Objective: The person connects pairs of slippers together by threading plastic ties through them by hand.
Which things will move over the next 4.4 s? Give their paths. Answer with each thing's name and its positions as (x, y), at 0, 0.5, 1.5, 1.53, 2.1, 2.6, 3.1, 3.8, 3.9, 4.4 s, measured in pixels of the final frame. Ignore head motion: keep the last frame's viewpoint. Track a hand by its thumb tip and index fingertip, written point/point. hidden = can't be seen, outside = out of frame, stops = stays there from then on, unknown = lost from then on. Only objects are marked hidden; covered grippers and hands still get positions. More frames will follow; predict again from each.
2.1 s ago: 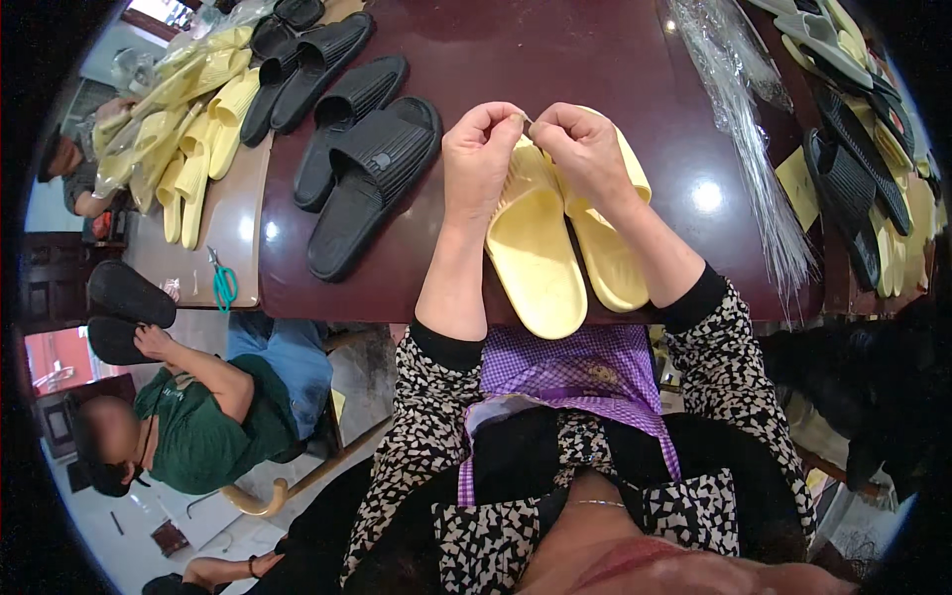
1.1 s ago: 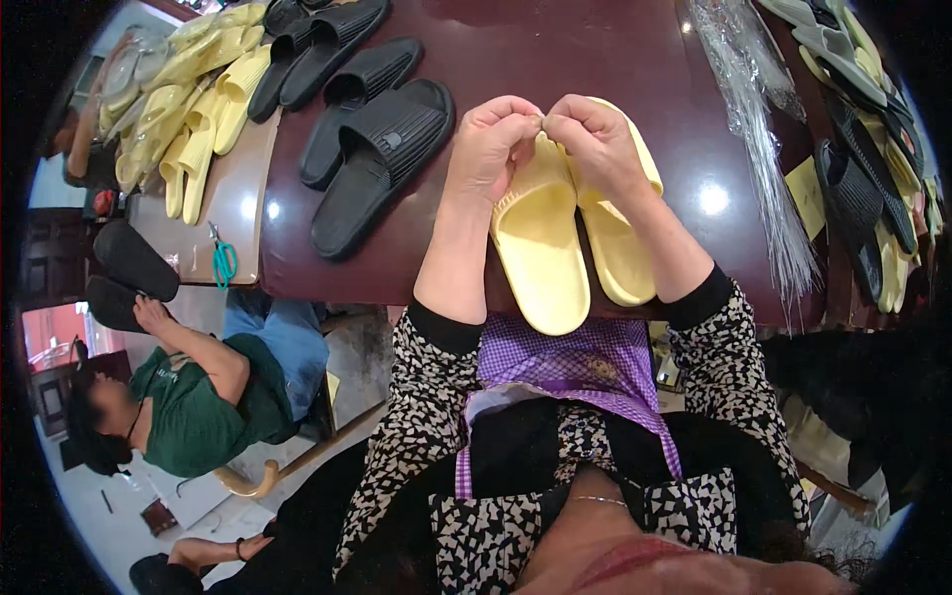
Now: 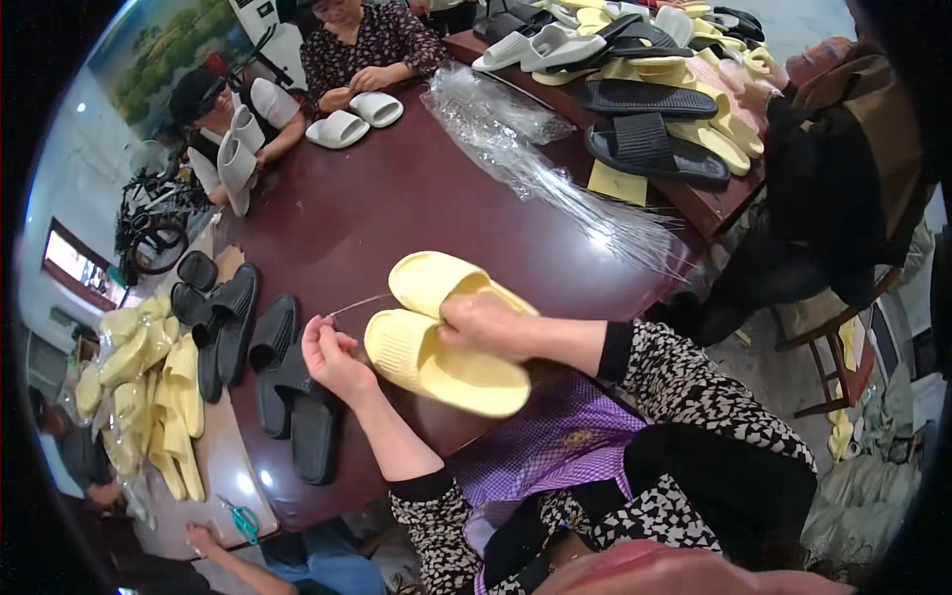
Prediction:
yellow slipper (left foot): (443, 364) (662, 11) hidden hidden hidden hidden hidden hidden hidden hidden
yellow slipper (right foot): (458, 295) outside hidden hidden hidden hidden hidden hidden hidden hidden
black ribbed slipper (right foot): (314, 416) (314, 416) (314, 416) (314, 416) (314, 416) (314, 416) (314, 385) (362, 312) (407, 300) (464, 273)
black ribbed slipper (left foot): (275, 361) (275, 361) (275, 361) (275, 361) (275, 361) (275, 361) (275, 361) (305, 313) (340, 304) (408, 293)
black ribbed slipper (right foot): hidden hidden hidden hidden hidden (265, 440) (265, 440) (290, 391) (318, 385) (336, 395)
left hand: (324, 324)/(323, 316) (338, 323)/(328, 318) (305, 442)/(258, 327) (309, 441)/(263, 325) (247, 562)/(192, 477) (207, 509)/(183, 447) (298, 403)/(284, 393) (327, 306)/(327, 296) (368, 290)/(367, 277) (374, 398)/(346, 371)
right hand: (446, 329)/(457, 320) outside (843, 305)/(781, 374) (844, 312)/(779, 380) (837, 283)/(791, 331) (702, 111)/(686, 117) (463, 201)/(442, 209) (436, 251)/(425, 261) (435, 248)/(425, 257) (448, 229)/(440, 239)

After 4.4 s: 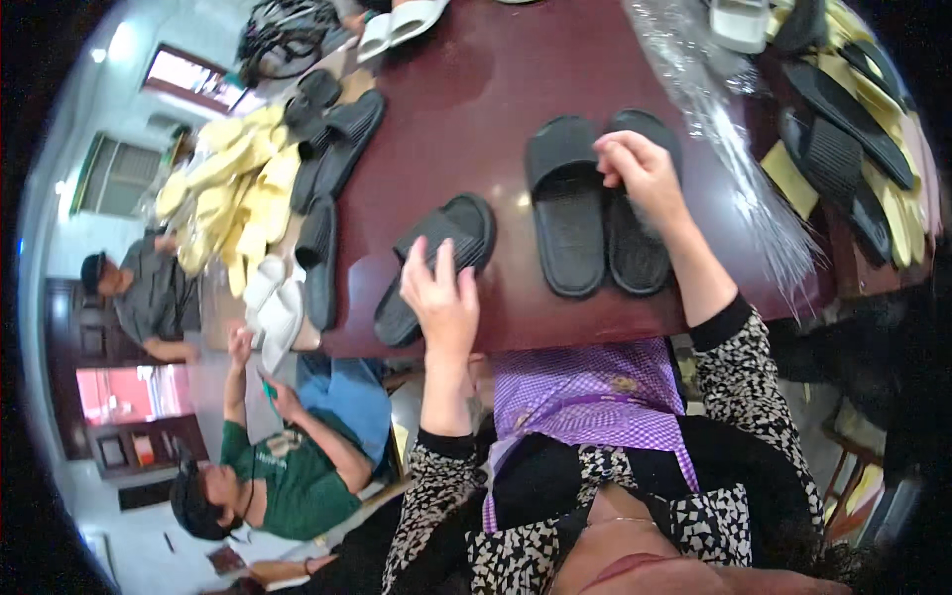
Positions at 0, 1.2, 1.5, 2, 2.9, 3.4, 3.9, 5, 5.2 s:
black ribbed slipper (right foot): (434, 265) (396, 218) stops
black ribbed slipper (left foot): (317, 260) (351, 215) (353, 225) stops
thin clear plastic tie: hidden hidden hidden (689, 158) (690, 156) (596, 229) (604, 252) (576, 190) (584, 190)
left hand: (469, 270)/(453, 239) (368, 215)/(347, 201) (478, 232)/(469, 208) (630, 192)/(631, 184) (549, 184)/(559, 184) (563, 224)/(572, 224) (542, 228)/(557, 227) (553, 165)/(557, 170) (557, 164)/(560, 170)
right hand: (608, 144)/(596, 149) (714, 161)/(713, 155) (666, 123)/(669, 121) (689, 159)/(688, 155) (695, 161)/(693, 151) (611, 237)/(606, 219) (635, 254)/(635, 250) (608, 172)/(605, 163) (617, 176)/(608, 156)

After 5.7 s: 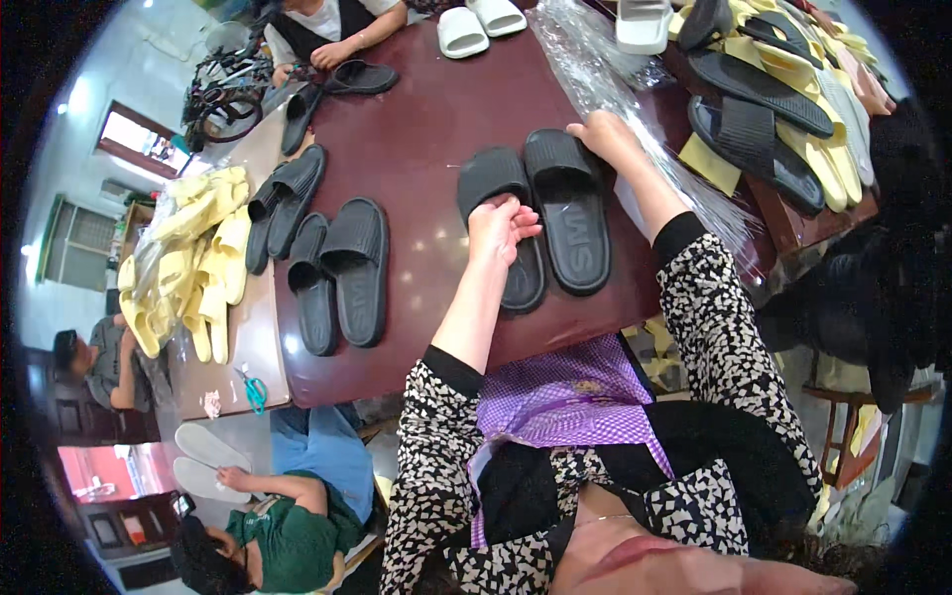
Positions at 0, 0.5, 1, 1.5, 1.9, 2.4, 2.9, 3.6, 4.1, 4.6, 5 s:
black ribbed slipper (right foot): (568, 210) (568, 210) (568, 210) (568, 210) (539, 278) stops
black ribbed slipper (left foot): (501, 228) (501, 228) (501, 228) (501, 228) (475, 291) (480, 292) stops
thin clear plastic tie: (544, 216) (495, 148) (475, 145) (532, 131) (478, 171) (487, 179) (488, 190) stops
left hand: (513, 195)/(517, 195) (515, 194)/(516, 189) (515, 192)/(516, 187) (514, 209)/(514, 204) (464, 171)/(466, 168) (476, 172)/(481, 168) (468, 179)/(472, 179) (484, 184)/(483, 179) stops
right hand: (581, 131)/(589, 128) (488, 133)/(490, 129) (475, 147)/(478, 150) (530, 133)/(529, 138) (492, 181)/(492, 184) (492, 188)/(492, 194) (494, 190)/(489, 191) (500, 188)/(497, 182) stops

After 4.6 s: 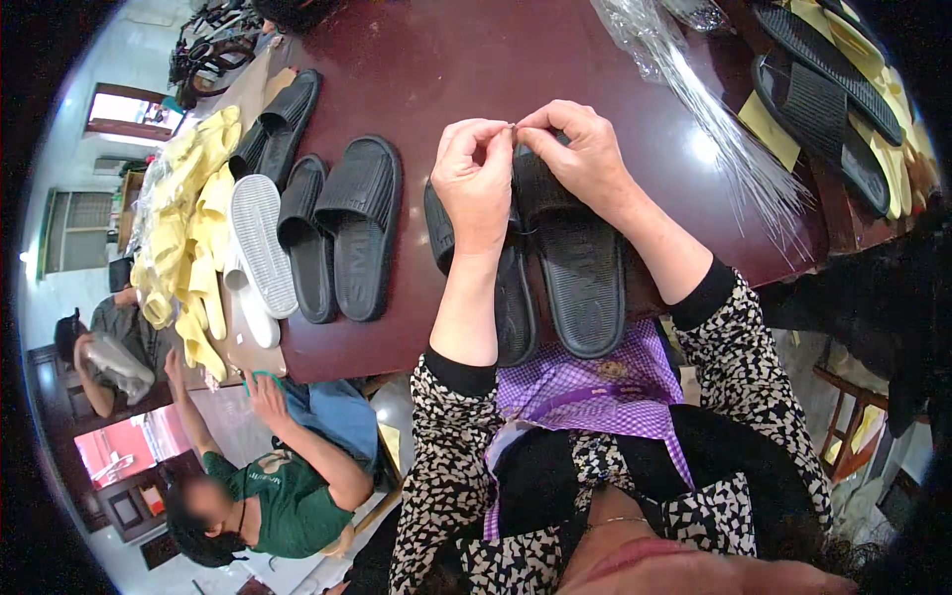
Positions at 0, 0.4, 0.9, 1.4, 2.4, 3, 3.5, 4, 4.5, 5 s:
black ribbed slipper (right foot): (573, 250) (579, 251) (578, 254) (580, 252) (580, 258) (577, 240) (697, 93) hidden hidden hidden
black ribbed slipper (left foot): (498, 265) (503, 266) (503, 267) (505, 267) (499, 269) (483, 256) (638, 160) hidden hidden hidden
black ribbed slipper (right foot): (360, 226) (360, 226) (360, 226) (360, 226) (360, 226) (360, 226) (360, 226) (360, 226) (416, 207) (530, 204)
black ribbed slipper (left foot): (305, 238) (305, 238) (305, 238) (305, 238) (305, 238) (305, 238) (305, 238) (305, 238) (349, 206) (447, 205)
left hand: (505, 129)/(504, 128) (501, 129)/(506, 129) (501, 130)/(506, 128) (504, 129)/(509, 127) (503, 133)/(506, 124) (406, 172)/(401, 162) (417, 175)/(415, 163) (375, 191)/(365, 183) (382, 198)/(368, 210) (492, 197)/(469, 205)
right hand: (524, 133)/(526, 128) (526, 136)/(526, 133) (525, 136)/(527, 134) (527, 134)/(525, 127) (536, 117)/(537, 101) (525, 239)/(557, 223) (686, 99)/(696, 99) unknown

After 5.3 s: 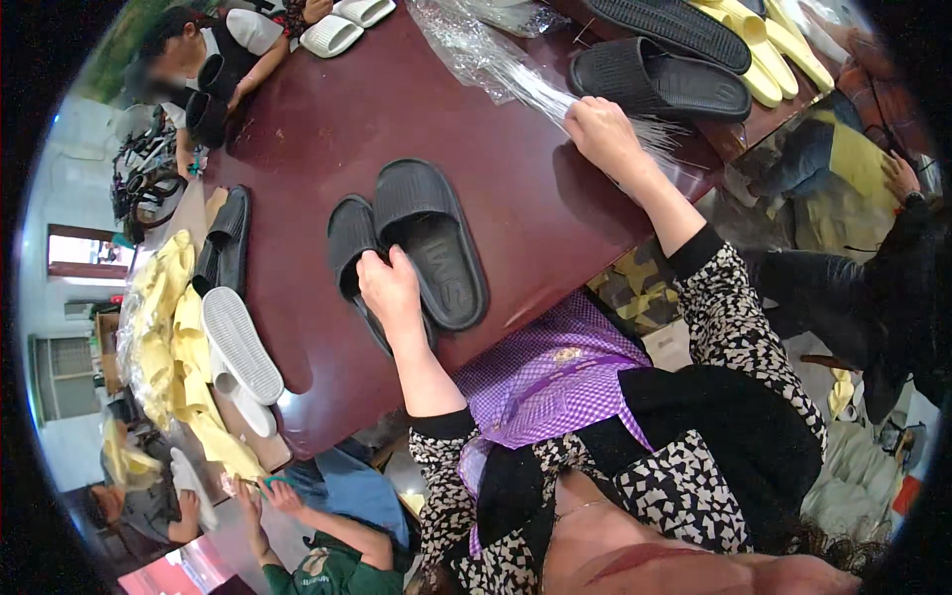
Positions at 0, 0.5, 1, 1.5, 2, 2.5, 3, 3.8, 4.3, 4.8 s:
black ribbed slipper (right foot): (430, 242) (416, 246) (416, 246) (416, 246) (416, 246) (416, 246) (416, 246) (416, 246) (416, 246) (431, 275)
black ribbed slipper (left foot): (364, 271) (367, 290) (367, 290) (367, 290) (367, 290) (367, 290) (367, 290) (367, 290) (367, 290) (386, 321)
thin clear plastic tie: (568, 115) (568, 142) (516, 223) (468, 301) (465, 366) (429, 307) (400, 253) (313, 217) (309, 225) (329, 227)
left hand: (392, 248)/(380, 262) (441, 242)/(431, 231) (507, 241)/(505, 225) (459, 327)/(459, 320) (452, 377)/(452, 374) (424, 321)/(422, 319) (397, 262)/(395, 266) (393, 262)/(389, 263) (389, 260)/(383, 255) (322, 232)/(322, 226)
right hand: (571, 120)/(576, 120) (572, 154)/(573, 151) (544, 223)/(535, 218) (494, 287)/(479, 286) (491, 347)/(479, 344) (448, 289)/(444, 285) (399, 185)/(396, 177) (319, 210)/(323, 208) (320, 223)/(321, 223) (336, 231)/(334, 233)

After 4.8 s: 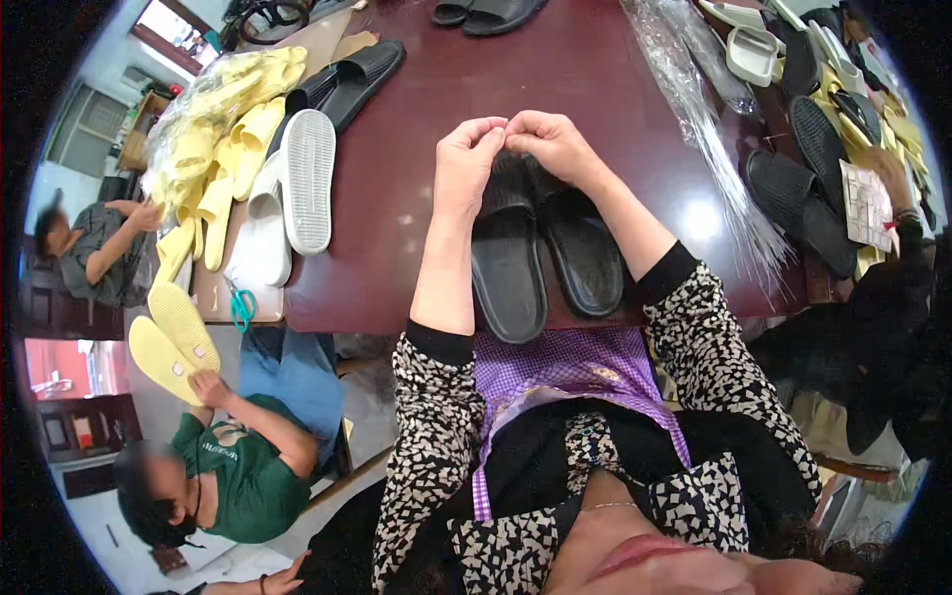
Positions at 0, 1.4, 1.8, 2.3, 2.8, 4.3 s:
black ribbed slipper (right foot): (576, 234) (581, 236) (581, 235) (581, 236) (577, 221) (617, 203)
black ribbed slipper (left foot): (507, 245) (512, 254) (511, 254) (512, 253) (502, 244) (565, 254)
white slipper (right foot): (308, 180) (308, 180) (308, 180) (308, 180) (347, 174) (417, 179)
white slipper (left foot): (268, 220) (268, 220) (268, 220) (268, 220) (268, 220) (367, 188)
thin clear plastic tie: (506, 131) (506, 145) (505, 148) (505, 145) (518, 149) (535, 153)
left hand: (501, 130)/(502, 125) (490, 145)/(501, 145) (493, 147)/(499, 147) (501, 148)/(503, 148) (373, 162)/(356, 153) (393, 172)/(379, 175)
right hand: (509, 139)/(504, 139) (517, 148)/(516, 146) (516, 150)/(517, 149) (520, 147)/(518, 144) (582, 223)/(579, 212) (579, 209)/(591, 202)

